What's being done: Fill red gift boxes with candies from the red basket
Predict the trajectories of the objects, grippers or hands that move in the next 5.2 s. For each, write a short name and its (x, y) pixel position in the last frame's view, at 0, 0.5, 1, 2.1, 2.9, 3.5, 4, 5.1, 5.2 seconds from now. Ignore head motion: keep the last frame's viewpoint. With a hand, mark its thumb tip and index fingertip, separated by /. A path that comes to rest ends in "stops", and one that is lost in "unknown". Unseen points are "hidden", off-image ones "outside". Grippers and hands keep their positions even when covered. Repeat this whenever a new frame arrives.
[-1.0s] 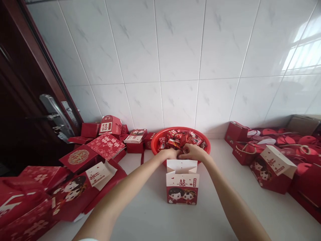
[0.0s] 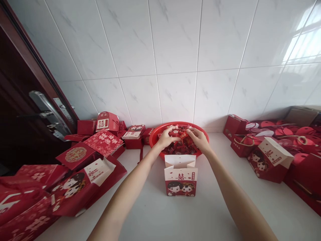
left hand: (181, 139)/(180, 129) (181, 138)/(180, 127) (177, 139)/(177, 122) (166, 132)/(169, 131) (168, 141)/(166, 141) (169, 141)/(170, 133) (166, 135)/(166, 128) (169, 142)/(168, 139) (170, 141)/(168, 140)
right hand: (186, 131)/(185, 133) (185, 136)/(185, 133) (184, 135)/(186, 132) (190, 132)/(193, 132) (190, 133)/(192, 135) (190, 133)/(191, 137) (191, 132)/(190, 133) stops

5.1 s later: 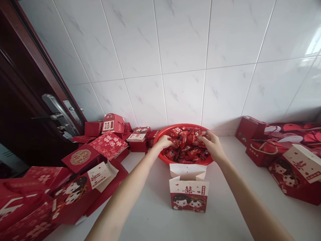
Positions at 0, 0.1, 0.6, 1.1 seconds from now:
left hand: (175, 145)/(174, 142) (176, 144)/(174, 142) (175, 131)/(174, 132) (174, 131)/(172, 134)

